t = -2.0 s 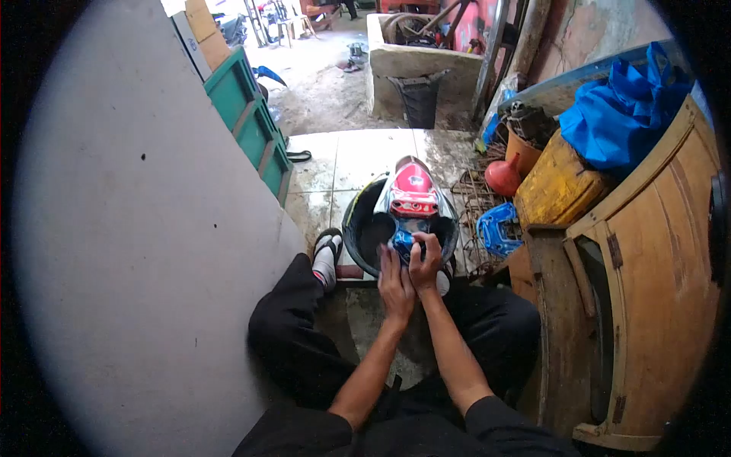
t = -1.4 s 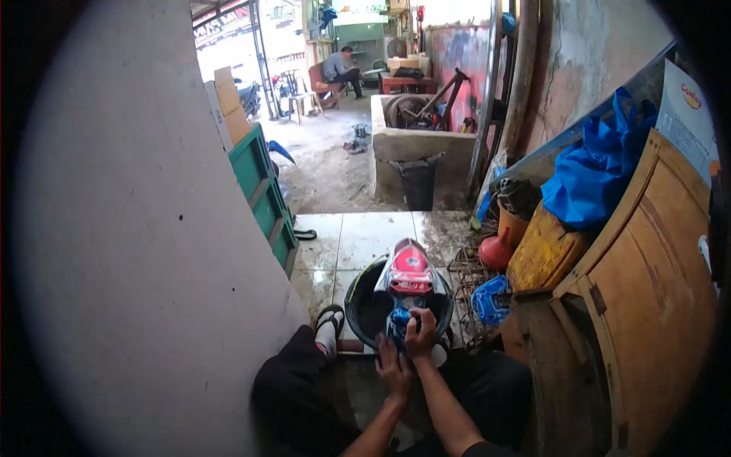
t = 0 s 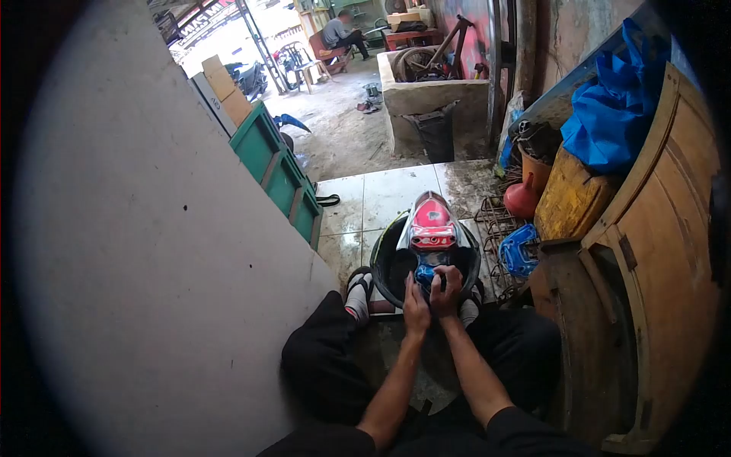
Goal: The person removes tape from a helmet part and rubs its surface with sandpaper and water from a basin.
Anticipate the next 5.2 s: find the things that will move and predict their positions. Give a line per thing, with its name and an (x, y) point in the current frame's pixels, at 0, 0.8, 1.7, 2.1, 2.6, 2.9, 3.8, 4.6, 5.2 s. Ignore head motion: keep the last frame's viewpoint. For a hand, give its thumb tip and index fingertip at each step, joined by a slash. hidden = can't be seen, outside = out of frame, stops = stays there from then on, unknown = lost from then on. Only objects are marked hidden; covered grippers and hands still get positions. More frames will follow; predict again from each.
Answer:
small piece of sandpaper: hidden hidden hidden (426, 321) (446, 317) (456, 293) (422, 319) (437, 281) (437, 287)
left hand: (416, 284)/(412, 273) (418, 289)/(410, 278) (419, 307)/(411, 296) (417, 326)/(417, 323) (421, 273)/(419, 268) (430, 285)/(434, 272) (421, 282)/(423, 279) stops
right hand: (438, 276)/(439, 271) (438, 274)/(438, 269) (437, 277)/(438, 268) (416, 329)/(429, 310) (439, 319)/(442, 319) (451, 291)/(456, 284) (426, 330)/(423, 314) (436, 290)/(440, 273) (435, 298)/(441, 282)

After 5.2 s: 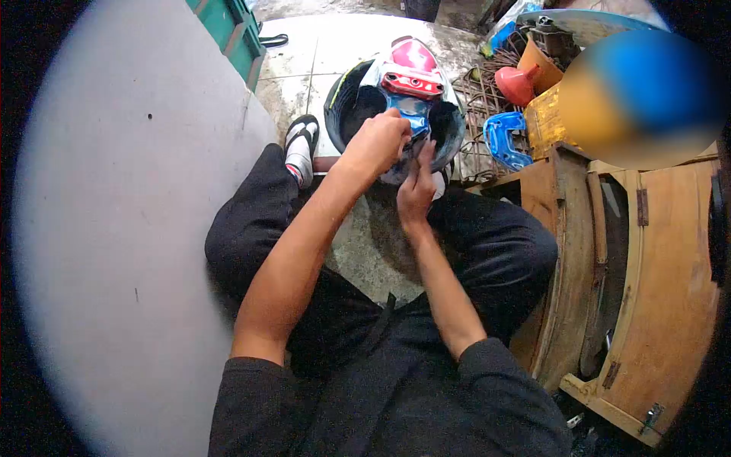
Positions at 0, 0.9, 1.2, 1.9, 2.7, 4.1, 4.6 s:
small piece of sandpaper: (418, 151) (410, 158) (412, 177) (423, 166) (418, 162) (413, 160) hidden
right hand: (414, 165)/(424, 145) (408, 159)/(419, 149) (408, 180)/(412, 175) (427, 165)/(429, 156) (407, 161)/(429, 143) (409, 167)/(428, 146) (398, 183)/(412, 161)

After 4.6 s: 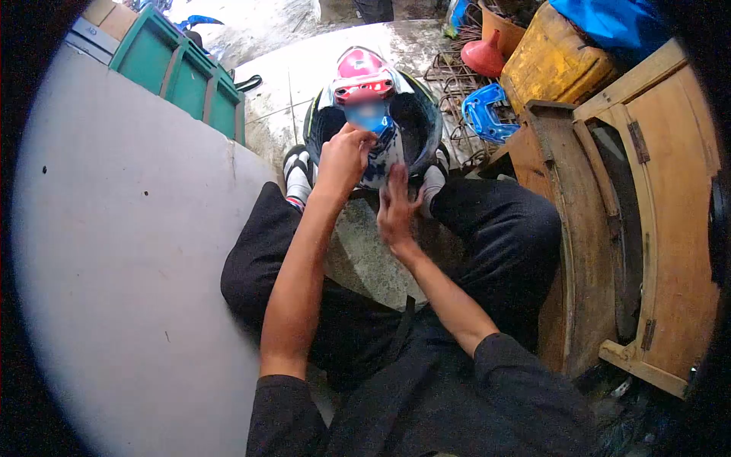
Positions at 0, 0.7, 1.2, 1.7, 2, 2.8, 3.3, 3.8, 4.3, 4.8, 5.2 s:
left hand: (370, 143)/(373, 140) (377, 143)/(374, 141) (374, 140)/(371, 137) (370, 145)/(367, 143) (372, 160)/(371, 159) (374, 159)/(370, 154) (381, 157)/(374, 141) (380, 161)/(381, 145) (388, 159)/(378, 139) (382, 142)/(377, 130) (384, 154)/(379, 142)
right hand: (383, 191)/(390, 166) (394, 138)/(400, 118) (390, 143)/(398, 121) (376, 165)/(384, 141) (396, 157)/(404, 136) (404, 177)/(407, 156) (391, 203)/(400, 178) (390, 209)/(397, 185) (389, 203)/(395, 179) (387, 194)/(393, 169) (390, 158)/(400, 133)

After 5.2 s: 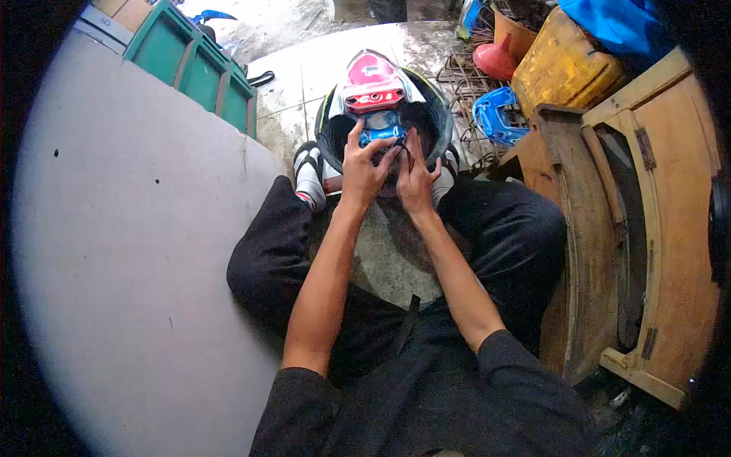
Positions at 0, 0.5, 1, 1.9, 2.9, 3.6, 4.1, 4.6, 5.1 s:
right hand: (401, 156)/(413, 131) (402, 152)/(412, 129) (398, 158)/(411, 137) (404, 188)/(411, 170) (397, 180)/(403, 158) (391, 197)/(399, 175) (394, 179)/(406, 157) (395, 174)/(405, 152) (396, 197)/(404, 174)

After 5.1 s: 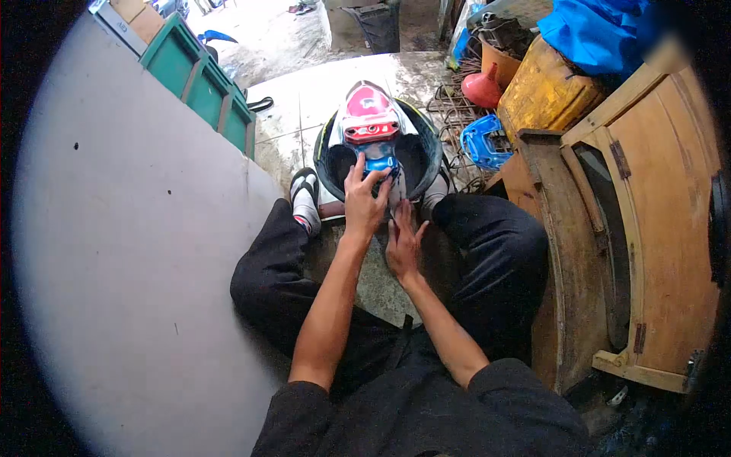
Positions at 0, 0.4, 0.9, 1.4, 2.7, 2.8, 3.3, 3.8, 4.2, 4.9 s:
left hand: (388, 182)/(387, 170) (386, 181)/(386, 169) (389, 181)/(386, 172) (388, 182)/(387, 170) (378, 174)/(353, 155) (377, 175)/(352, 154) (377, 172)/(350, 153) (378, 178)/(353, 155) stops
right hand: (391, 220)/(398, 198) (397, 181)/(405, 161) (399, 171)/(405, 153) (401, 155)/(399, 148) (396, 174)/(402, 154) (395, 207)/(401, 186) (397, 185)/(405, 167) (400, 196)/(405, 176) (401, 225)/(406, 205) (394, 231)/(395, 217)

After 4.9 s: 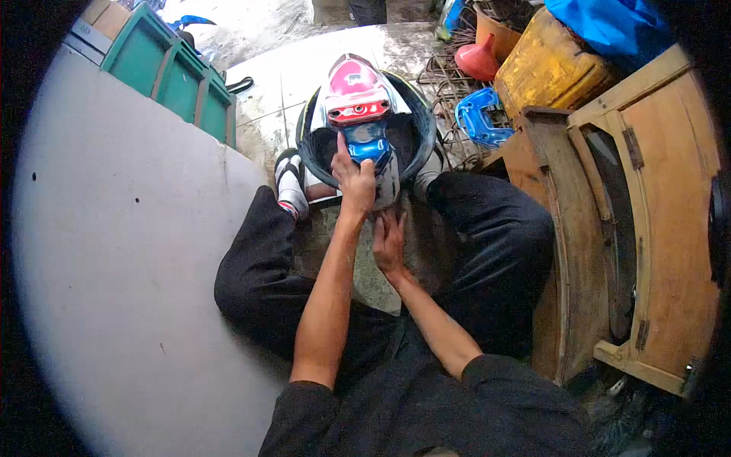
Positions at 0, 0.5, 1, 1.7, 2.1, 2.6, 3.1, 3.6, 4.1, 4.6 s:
right hand: (385, 218)/(385, 201) (412, 209)/(413, 192) (393, 196)/(405, 173) (385, 185)/(394, 160) (397, 182)/(396, 161) (395, 165)/(393, 147) (392, 166)/(395, 149) (390, 165)/(395, 145) (387, 172)/(395, 148) (385, 181)/(393, 159)

